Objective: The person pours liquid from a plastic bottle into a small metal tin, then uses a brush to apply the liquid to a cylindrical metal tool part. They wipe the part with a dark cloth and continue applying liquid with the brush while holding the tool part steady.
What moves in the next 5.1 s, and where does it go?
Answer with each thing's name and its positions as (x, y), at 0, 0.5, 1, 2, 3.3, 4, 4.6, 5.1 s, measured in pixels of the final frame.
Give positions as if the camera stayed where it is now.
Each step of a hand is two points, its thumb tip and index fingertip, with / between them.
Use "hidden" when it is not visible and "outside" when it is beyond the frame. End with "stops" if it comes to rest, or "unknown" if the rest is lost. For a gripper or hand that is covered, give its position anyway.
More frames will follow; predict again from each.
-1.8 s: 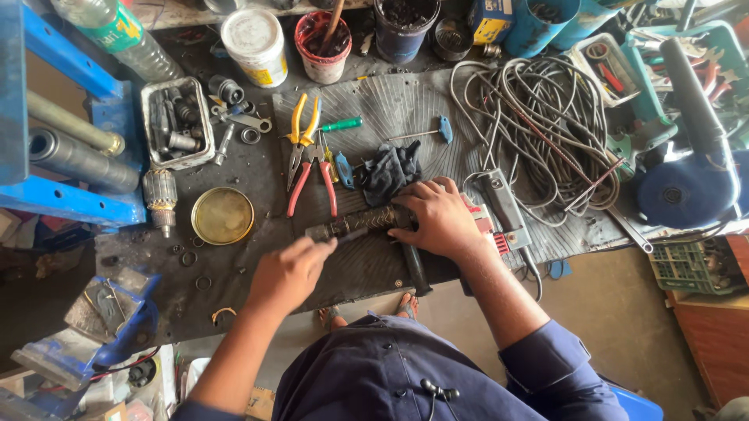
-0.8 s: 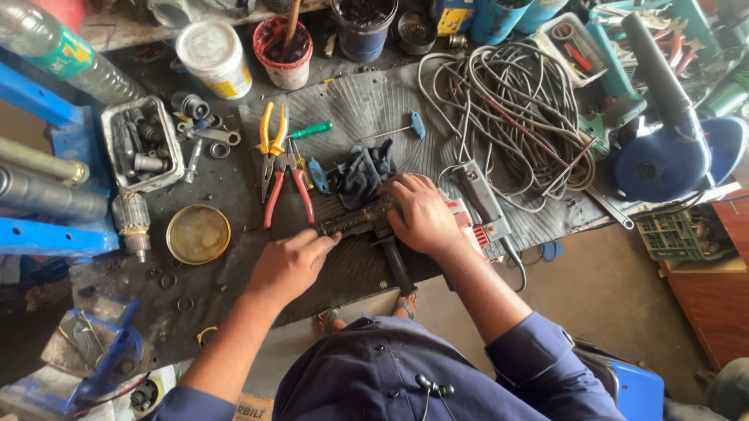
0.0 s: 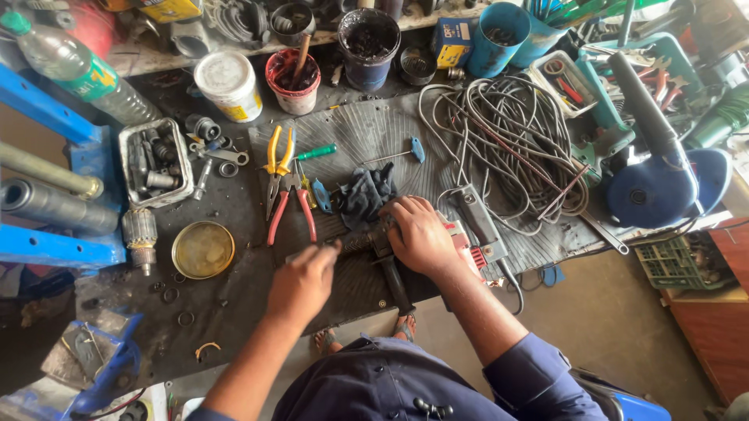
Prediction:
blue toothbrush: (344, 243) (348, 248) (344, 261) (282, 283) (249, 245) (190, 266) (202, 268) (199, 268)
red rotary hammer drill: (412, 235) (411, 235) (407, 229) (405, 236) (412, 224) (401, 200) (425, 246) (431, 265)
left hand: (334, 257)/(337, 252) (335, 267)/(338, 257) (330, 280)/(335, 271) (271, 312)/(270, 295) (249, 266)/(242, 264) (191, 293)/(183, 271) (199, 295)/(197, 275) (192, 295)/(192, 278)
right hand: (392, 231)/(385, 213) (393, 228)/(384, 211) (407, 218)/(392, 202) (364, 271)/(366, 244) (378, 231)/(387, 213) (345, 188)/(359, 148) (381, 266)/(405, 230) (399, 323)/(419, 311)

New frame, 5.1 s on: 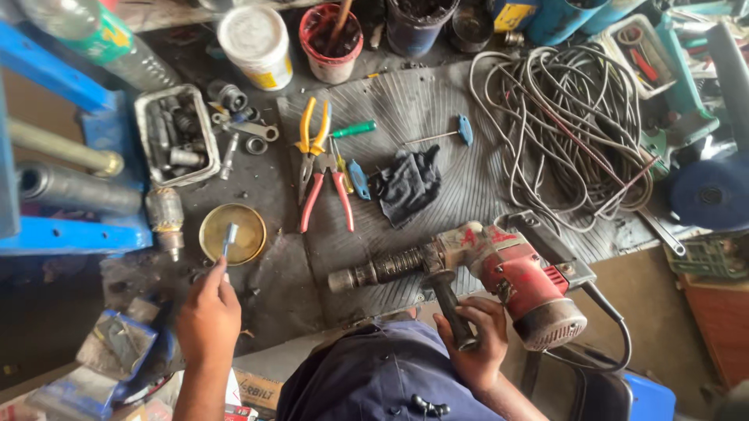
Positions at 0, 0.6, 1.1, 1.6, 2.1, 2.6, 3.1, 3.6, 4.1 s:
blue toothbrush: (227, 249) (243, 248) (237, 243) (407, 222) (409, 239) (410, 231) (409, 222) (413, 233) (407, 216)
red rotary hammer drill: (477, 260) (454, 236) (452, 229) (453, 228) (452, 229) (451, 230) (451, 227) (451, 224) (446, 221)
left hand: (222, 277)/(221, 259) (242, 275)/(238, 262) (245, 268)/(240, 251) (392, 254)/(399, 234) (397, 268)/(400, 242) (405, 271)/(400, 245) (420, 273)/(406, 233) (434, 291)/(411, 246) (418, 261)/(403, 227)
right hand: (439, 317)/(463, 308) (416, 300)/(432, 269) (458, 305)/(478, 283) (474, 273)/(514, 229) (472, 273)/(510, 230) (473, 272)/(509, 229) (466, 277)/(502, 224) (466, 271)/(484, 212) (465, 270)/(481, 212)

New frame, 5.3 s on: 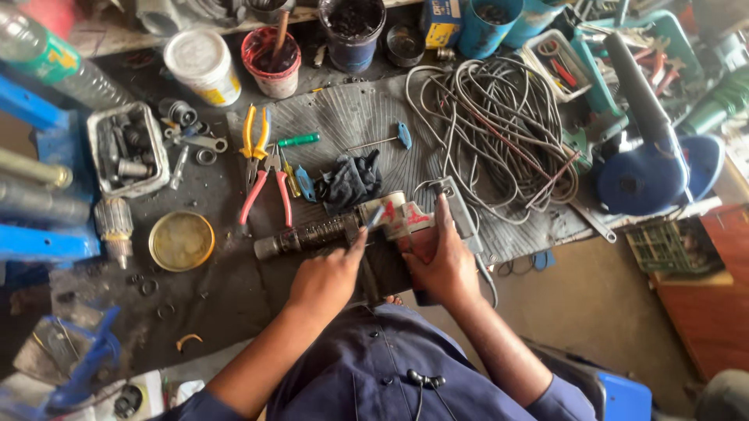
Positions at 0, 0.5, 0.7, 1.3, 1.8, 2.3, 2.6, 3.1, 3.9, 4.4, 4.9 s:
blue toothbrush: (371, 222) (371, 213) (372, 231) (370, 213) (371, 210) (329, 194) (179, 238) (193, 247) (159, 257) (184, 242) (304, 264)
red rotary hammer drill: (393, 225) (394, 226) (394, 225) (395, 226) (396, 225) (391, 222) (389, 222) (390, 220) (390, 225) (386, 250) (388, 225)
left hand: (345, 262)/(361, 229) (345, 252)/(362, 215) (345, 273)/(363, 232) (343, 256)/(362, 216) (346, 255)/(361, 213) (321, 237)/(318, 200) (193, 269)/(178, 239) (196, 273)/(190, 244) (184, 278)/(156, 252) (201, 273)/(185, 244) (299, 295)/(294, 261)
right hand: (409, 260)/(448, 197) (409, 261)/(444, 212) (408, 258)/(438, 212) (409, 258)/(438, 211) (409, 259)/(436, 212) (406, 256)/(435, 210) (407, 256)/(435, 210) (407, 258)/(436, 211) (411, 303)/(462, 270) (409, 281)/(443, 242) (403, 176)/(418, 150)

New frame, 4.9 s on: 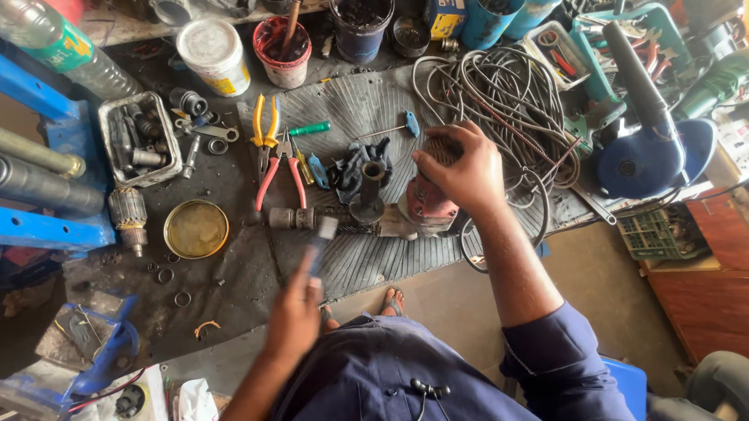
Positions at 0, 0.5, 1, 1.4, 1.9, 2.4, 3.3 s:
blue toothbrush: (320, 249) (366, 233) (367, 232) (366, 228) (373, 231) (377, 223) (385, 239)
left hand: (316, 280)/(310, 247) (365, 253)/(368, 226) (368, 255)/(365, 232) (368, 262)/(364, 233) (375, 256)/(372, 227) (386, 253)/(384, 232) (392, 275)/(385, 248)
right hand: (418, 160)/(431, 135) (415, 156)/(426, 132) (409, 150)/(420, 126) (407, 148)/(418, 127) (409, 154)/(419, 133) (410, 157)/(420, 135) (409, 151)/(420, 131)

